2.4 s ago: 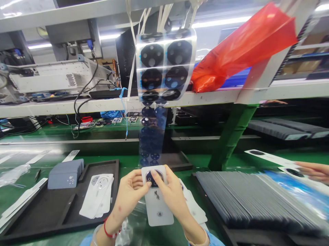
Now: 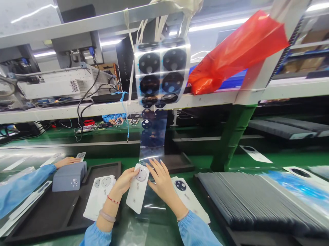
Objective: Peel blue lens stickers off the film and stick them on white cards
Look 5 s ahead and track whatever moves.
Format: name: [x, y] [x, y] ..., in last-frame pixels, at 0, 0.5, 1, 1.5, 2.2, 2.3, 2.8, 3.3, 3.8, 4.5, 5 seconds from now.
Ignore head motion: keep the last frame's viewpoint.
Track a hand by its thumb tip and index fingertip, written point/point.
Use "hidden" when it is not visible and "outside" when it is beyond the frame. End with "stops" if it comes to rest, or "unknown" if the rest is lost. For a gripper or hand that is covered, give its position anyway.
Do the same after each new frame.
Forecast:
white phone-shaped card: [138, 189] [136, 190] [134, 179] [146, 189] [150, 196] [150, 197] [151, 198] [151, 199] [154, 192] [155, 203] [156, 196]
round blue lens sticker: hidden [148, 174] [146, 184] [150, 176] [148, 177] [149, 177] [149, 178] [148, 178] [150, 175] [153, 181] [154, 182]
left hand: [141, 169]/[142, 171] [140, 168]/[140, 171] [130, 161]/[132, 164] [141, 166]/[144, 167] [143, 171]/[149, 169] [143, 171]/[149, 168] [142, 172]/[149, 168] [143, 173]/[149, 168] [150, 177]/[151, 167] [157, 187]/[155, 172] [157, 186]/[156, 175]
right hand: [148, 176]/[146, 164] [152, 180]/[142, 178] [146, 183]/[143, 188] [152, 172]/[156, 174] [151, 174]/[155, 179] [151, 175]/[155, 178] [151, 176]/[155, 180] [150, 175]/[154, 180] [152, 176]/[156, 172] [158, 171]/[151, 171] [154, 175]/[156, 179]

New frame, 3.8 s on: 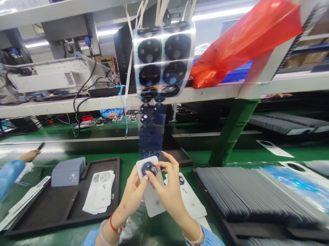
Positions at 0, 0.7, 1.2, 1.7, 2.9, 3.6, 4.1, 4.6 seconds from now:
white phone-shaped card: [153, 189] [154, 199] [155, 193] [154, 195] [189, 193] stops
white phone-shaped card: [104, 190] [104, 190] [104, 190] [104, 190] [104, 189] [135, 182] [134, 180] [136, 172]
round blue lens sticker: [149, 170] [152, 176] [153, 178] [154, 178] hidden [181, 178] stops
left hand: [149, 173]/[149, 163] [156, 182]/[154, 168] [156, 182]/[154, 171] [157, 183]/[157, 171] [108, 179]/[102, 174] [137, 164]/[139, 167] [134, 159]/[137, 162] [129, 159]/[132, 157]
right hand: [150, 171]/[155, 167] [157, 166]/[150, 167] [152, 171]/[155, 174] [153, 170]/[156, 175] [168, 172]/[173, 158] [150, 169]/[148, 163] [153, 169]/[144, 170] [153, 167]/[156, 168]

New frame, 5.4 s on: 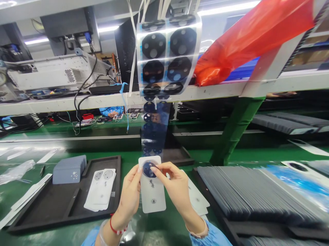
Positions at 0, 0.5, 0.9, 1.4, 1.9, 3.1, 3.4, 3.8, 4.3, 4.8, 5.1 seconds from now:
white phone-shaped card: [152, 185] [153, 186] [155, 188] [156, 190] [177, 176] [202, 204] stops
white phone-shaped card: [105, 187] [105, 187] [105, 187] [105, 187] [105, 187] [125, 175] [129, 180] [139, 193] [134, 195] [132, 196] [131, 190]
round blue lens sticker: [150, 169] [150, 169] [151, 169] [154, 172] [170, 165] [182, 177] stops
round blue lens sticker: hidden hidden hidden hidden hidden hidden hidden [152, 170] [149, 168] [146, 169] [142, 191]
left hand: [144, 167]/[148, 163] [144, 168]/[148, 163] [150, 172]/[149, 164] [154, 173]/[151, 167] [123, 158]/[123, 154] [127, 158]/[128, 162] [132, 159]/[135, 161] [139, 165]/[143, 168] [137, 165]/[138, 170] [138, 167]/[139, 175] [131, 163]/[135, 164]
right hand: [153, 168]/[155, 170] [153, 168]/[155, 170] [152, 168]/[158, 165] [156, 164]/[154, 168] [169, 164]/[170, 165] [156, 159]/[157, 156] [156, 164]/[156, 163] [151, 169]/[149, 161] [152, 173]/[144, 172] [150, 174]/[145, 174] [145, 191]/[146, 198]

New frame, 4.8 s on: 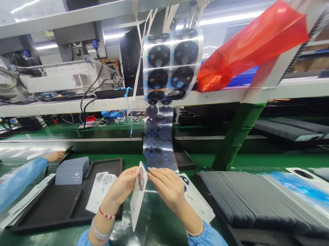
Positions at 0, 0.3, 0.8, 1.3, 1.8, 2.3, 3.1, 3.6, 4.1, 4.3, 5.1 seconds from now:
white phone-shaped card: [138, 195] [136, 189] [149, 194] [157, 196] [157, 197] [157, 198] [157, 199] [158, 198] [158, 197] [156, 195] [157, 193]
round blue lens sticker: [150, 171] [145, 192] [160, 179] [155, 178] [154, 179] [153, 179] [153, 179] [153, 179] [153, 178] [152, 178] [151, 172]
left hand: [141, 169]/[142, 177] [135, 165]/[139, 166] [143, 172]/[144, 171] [147, 175]/[145, 172] [147, 177]/[145, 171] [147, 177]/[146, 171] [147, 177]/[145, 172] [147, 177]/[145, 171] [148, 178]/[145, 172] [151, 179]/[145, 173] [152, 172]/[145, 169]
right hand: [154, 176]/[148, 176] [149, 193]/[149, 199] [166, 178]/[172, 179] [157, 178]/[163, 178] [156, 180]/[162, 179] [156, 179]/[161, 178] [156, 178]/[161, 177] [156, 177]/[161, 177] [156, 177]/[160, 177] [157, 178]/[160, 179] [153, 172]/[153, 166]

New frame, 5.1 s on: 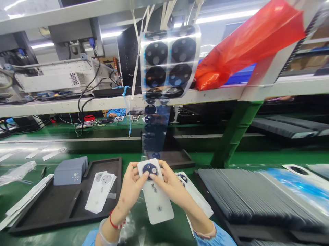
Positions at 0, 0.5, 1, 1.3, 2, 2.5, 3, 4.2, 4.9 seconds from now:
white phone-shaped card: [156, 191] [188, 187] [195, 193] stops
white phone-shaped card: [102, 193] [104, 190] [103, 186] [107, 182] [136, 178] [145, 176] [153, 175] [157, 191] [158, 192]
round blue lens sticker: [150, 171] [178, 176] [182, 176] stops
round blue lens sticker: hidden hidden hidden hidden [153, 165] [149, 173] [162, 168] [153, 172] [154, 172]
left hand: [151, 171]/[144, 168] [111, 183]/[104, 173] [110, 185]/[102, 171] [115, 177]/[108, 169] [134, 168]/[143, 160] unknown
right hand: [151, 171]/[152, 165] [182, 172]/[180, 172] [162, 163]/[169, 150] [158, 162]/[159, 157] [155, 166]/[150, 160] [147, 175]/[149, 173] [160, 169]/[164, 164] [154, 168]/[156, 171] [154, 169]/[156, 173]

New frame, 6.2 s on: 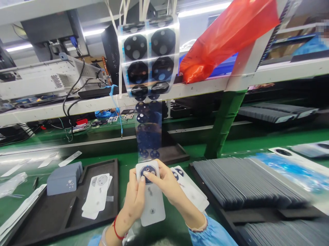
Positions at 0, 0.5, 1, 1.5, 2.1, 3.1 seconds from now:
white phone-shaped card: [151, 193] [147, 195] [188, 180] [186, 187] stops
white phone-shaped card: [98, 192] [98, 192] [98, 192] [103, 188] [122, 188] [139, 202]
round blue lens sticker: [148, 174] [145, 172] [179, 166] hidden hidden [178, 173]
left hand: [143, 174]/[144, 171] [141, 173]/[140, 169] [107, 168]/[97, 164] [109, 182]/[99, 175] [125, 162]/[130, 162] [139, 173]/[144, 174]
right hand: [145, 171]/[147, 169] [147, 170]/[144, 166] [176, 165]/[177, 159] [159, 158]/[167, 145] [155, 168]/[157, 144] [150, 173]/[143, 168]

